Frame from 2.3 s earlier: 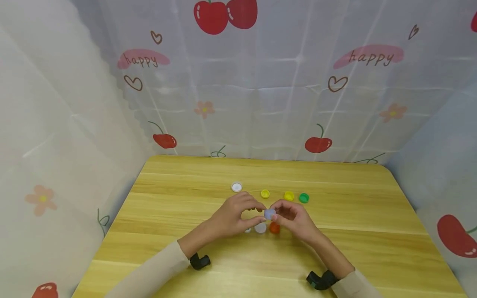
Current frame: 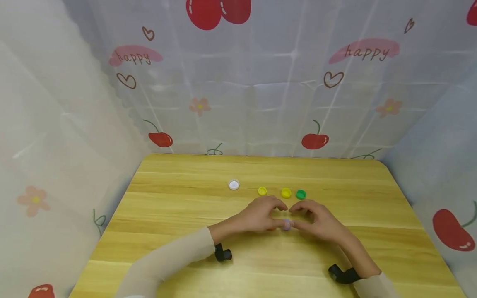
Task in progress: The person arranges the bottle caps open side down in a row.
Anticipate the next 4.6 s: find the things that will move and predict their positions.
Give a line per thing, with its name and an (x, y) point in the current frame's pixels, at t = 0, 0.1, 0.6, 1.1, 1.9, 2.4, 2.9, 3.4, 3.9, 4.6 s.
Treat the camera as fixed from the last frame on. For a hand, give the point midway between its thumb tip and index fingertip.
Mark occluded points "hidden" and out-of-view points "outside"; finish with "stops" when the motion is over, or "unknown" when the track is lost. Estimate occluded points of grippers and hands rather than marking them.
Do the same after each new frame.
plain yellow bottle cap: (286, 193) (286, 193) (286, 193) (288, 195) (281, 188) (270, 192) (269, 197) stops
left hand: (289, 216) (289, 209) (287, 191) (287, 196) (280, 190) (268, 194) (264, 197) (265, 197) (269, 201) (270, 200)
right hand: (292, 217) (294, 209) (292, 193) (291, 196) (284, 190) (275, 195) (273, 199) (275, 195) (276, 202) (276, 201)

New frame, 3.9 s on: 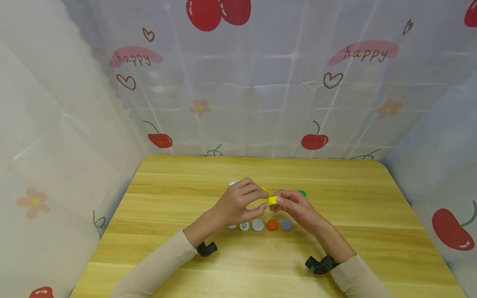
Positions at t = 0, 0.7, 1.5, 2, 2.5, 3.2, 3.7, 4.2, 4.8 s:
plain yellow bottle cap: (273, 200) (272, 198) (298, 218) (301, 223) stops
green bottle cap: (303, 194) (303, 194) (303, 194) (303, 194) (303, 194) (301, 196) (302, 196) (293, 198) (270, 209)
left hand: (269, 202) (271, 201) (296, 219) (300, 226) (302, 212) (301, 196) (302, 196) (294, 200) (269, 211)
right hand: (276, 203) (276, 201) (299, 221) (301, 225) (306, 214) (304, 197) (305, 198) (297, 200) (275, 211)

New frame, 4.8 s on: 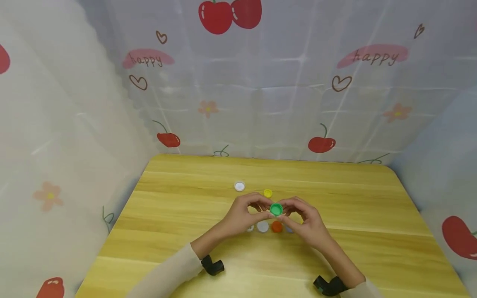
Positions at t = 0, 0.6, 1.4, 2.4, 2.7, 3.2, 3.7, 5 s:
green bottle cap: (277, 209) (276, 213) (278, 212) (277, 211) (282, 215) (309, 221) (320, 225) (316, 228)
left hand: (275, 211) (272, 214) (275, 216) (277, 214) (282, 217) (309, 223) (320, 227) (265, 191)
right hand: (281, 213) (280, 215) (284, 215) (281, 214) (286, 218) (312, 224) (322, 226) (284, 201)

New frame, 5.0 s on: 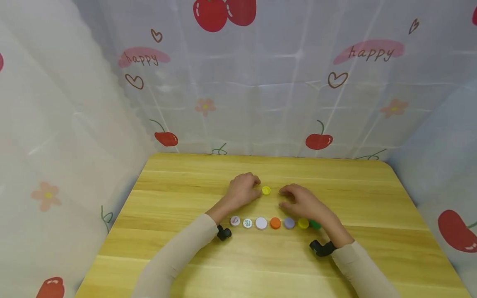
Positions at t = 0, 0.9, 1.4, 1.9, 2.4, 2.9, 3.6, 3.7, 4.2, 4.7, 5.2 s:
yellow bottle cap with printed top: (266, 190) (269, 189) (270, 190) (271, 194) (271, 200) (268, 196) (267, 204) (267, 204) (268, 202) (280, 210) (318, 222)
left hand: (263, 188) (269, 190) (269, 192) (269, 195) (268, 201) (265, 198) (266, 205) (266, 205) (268, 205) (279, 211) (316, 223)
right hand: (282, 198) (271, 190) (274, 193) (275, 198) (275, 202) (276, 199) (273, 205) (273, 205) (273, 205) (284, 213) (320, 224)

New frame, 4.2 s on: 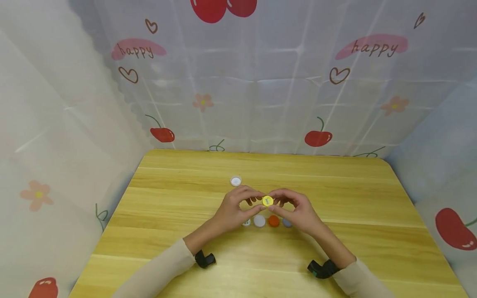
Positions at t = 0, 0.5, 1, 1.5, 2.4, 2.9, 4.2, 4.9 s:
yellow bottle cap with printed top: (268, 201) (280, 209) (318, 221) (333, 220) stops
white bottle cap with translucent rim: (236, 181) (236, 181) (236, 181) (236, 181) (236, 181) (236, 181) (236, 181) (246, 181)
left hand: (267, 203) (279, 210) (316, 222) (332, 221) (326, 217) (269, 192) (236, 182) (247, 183)
right hand: (272, 204) (283, 212) (320, 223) (334, 221) (332, 217) (294, 193) (238, 182) (248, 184)

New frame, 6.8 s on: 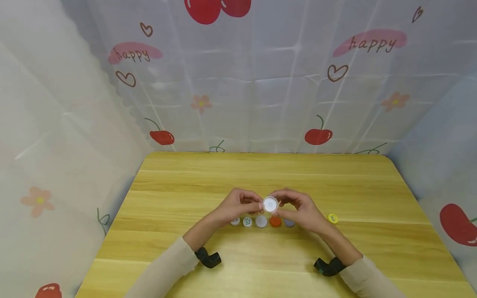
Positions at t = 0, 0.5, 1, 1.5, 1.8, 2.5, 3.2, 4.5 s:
white bottle cap with translucent rim: (270, 204) (269, 205) (265, 200) (265, 204) (266, 205) (267, 207) (271, 211) (346, 216)
left hand: (265, 207) (263, 206) (260, 203) (259, 207) (260, 209) (265, 207) (270, 214) (343, 216)
right hand: (275, 206) (272, 205) (274, 205) (269, 206) (270, 207) (271, 211) (274, 215) (347, 216)

